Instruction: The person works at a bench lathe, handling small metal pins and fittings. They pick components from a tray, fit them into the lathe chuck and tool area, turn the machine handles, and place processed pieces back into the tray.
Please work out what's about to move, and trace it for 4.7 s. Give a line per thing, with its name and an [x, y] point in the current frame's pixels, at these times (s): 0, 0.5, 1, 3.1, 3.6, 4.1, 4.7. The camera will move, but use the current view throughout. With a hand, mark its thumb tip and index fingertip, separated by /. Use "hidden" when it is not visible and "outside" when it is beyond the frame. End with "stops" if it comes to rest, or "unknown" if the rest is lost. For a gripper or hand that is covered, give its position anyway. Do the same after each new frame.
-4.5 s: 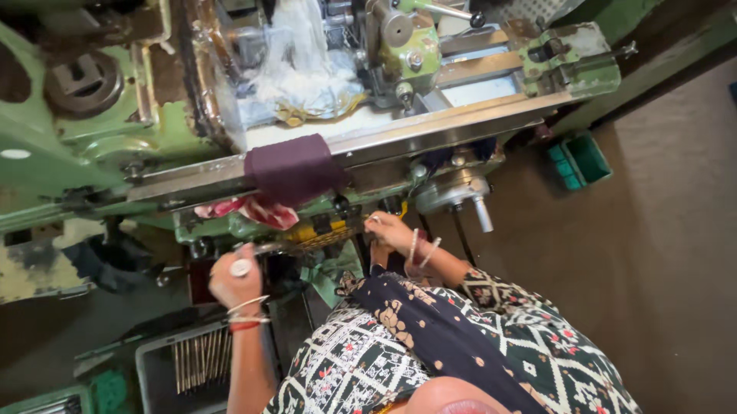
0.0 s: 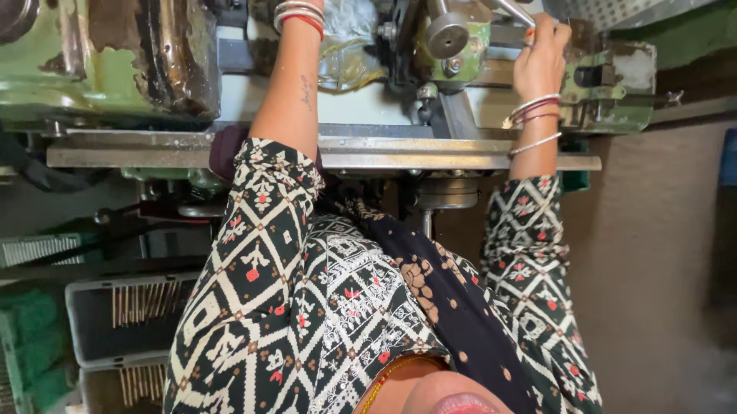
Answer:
ring-shaped steel lathe dog: hidden hidden hidden [339, 213] [336, 214] [273, 238] [175, 276]
steel tailstock lever with black knob: [515, 12] [499, 36] stops
right hand: [526, 44]/[528, 24] [627, 153]/[630, 145] [527, 191]/[528, 188] [350, 219]/[349, 221] [349, 221]/[348, 223] [239, 236]/[239, 244] [195, 266]/[200, 268]

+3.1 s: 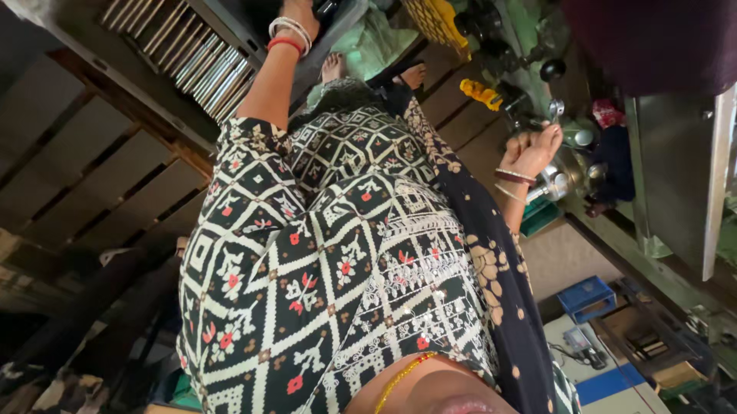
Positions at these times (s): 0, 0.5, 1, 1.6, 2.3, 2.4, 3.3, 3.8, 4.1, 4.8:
ring-shaped steel lathe dog: [556, 109] [556, 108] [536, 73] [498, 7] [434, 98] [440, 89] outside [616, 75] [730, 139] outside
slim steel pin: hidden hidden hidden hidden [443, 18] [441, 5] outside [613, 78] [726, 141] outside
small metal key: hidden hidden hidden hidden hidden hidden [580, 150] [705, 257] [731, 275] hidden
right hand: [560, 125]/[550, 123] [561, 126]/[551, 125] [521, 34]/[508, 39] [530, 26]/[514, 29] [453, 78]/[430, 108] [476, 65]/[444, 92] [600, 151]/[579, 150] [708, 249]/[696, 246] outside/[725, 265] outside

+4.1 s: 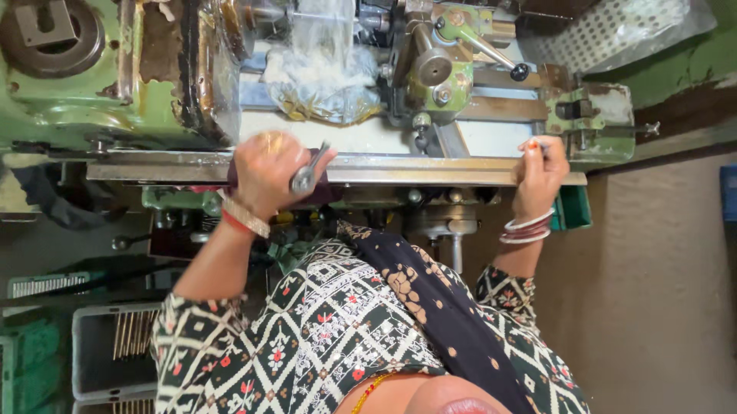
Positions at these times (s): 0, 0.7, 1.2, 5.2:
ring-shaped steel lathe dog: [304, 181] [321, 14] [313, 2] hidden
steel tailstock lever with black knob: [491, 53] [488, 48] [491, 46] [516, 33]
slim steel pin: [304, 183] [341, 19] [348, 16] hidden
left hand: [330, 148]/[297, 162] outside outside unknown
right hand: [534, 141]/[529, 150] [518, 71]/[513, 56] [518, 68]/[514, 55] [537, 205]/[539, 198]

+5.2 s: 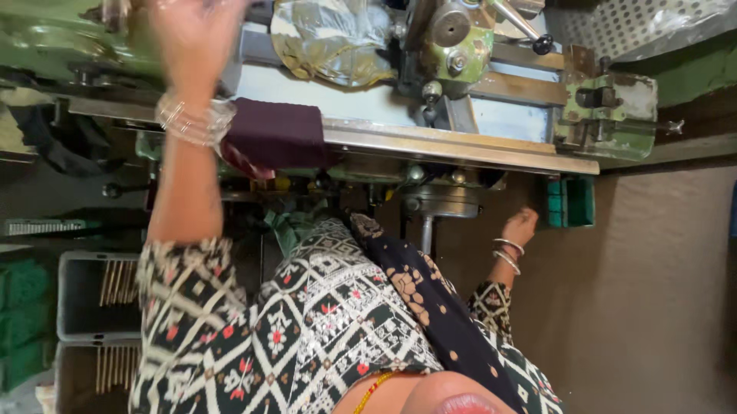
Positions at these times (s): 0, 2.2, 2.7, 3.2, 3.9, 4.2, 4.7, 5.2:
ring-shaped steel lathe dog: hidden [345, 154] [399, 168] [308, 175] [229, 203] [238, 213] [257, 235] [190, 237]
slim steel pin: hidden hidden hidden hidden [227, 203] [233, 213] [197, 243] [190, 237]
right hand: [520, 205]/[524, 198] [356, 157]/[355, 159] [408, 177]/[406, 180] [314, 180]/[319, 189] [245, 195]/[249, 191] [255, 201]/[257, 221] [288, 209]/[286, 232] [393, 206]/[392, 208]

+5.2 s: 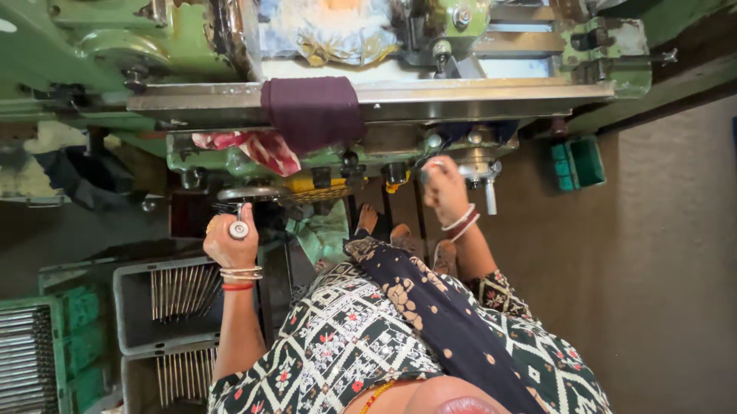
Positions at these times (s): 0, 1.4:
slim steel pin: [238, 229] outside
small metal key: [425, 175] outside
left hand: [250, 202]/[240, 228] outside
right hand: [429, 166]/[428, 169] outside

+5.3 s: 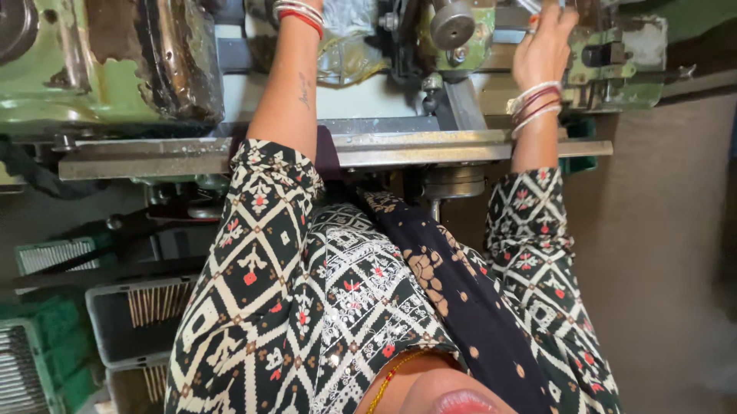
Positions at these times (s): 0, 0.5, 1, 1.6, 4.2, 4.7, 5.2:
ring-shaped steel lathe dog: hidden hidden hidden [284, 216] [401, 197] [406, 194] hidden
right hand: [534, 34]/[541, 13] [639, 141]/[646, 132] [545, 183]/[540, 179] [296, 197]/[294, 205] [407, 198]/[403, 205] [411, 198]/[411, 206] [299, 216]/[301, 221]

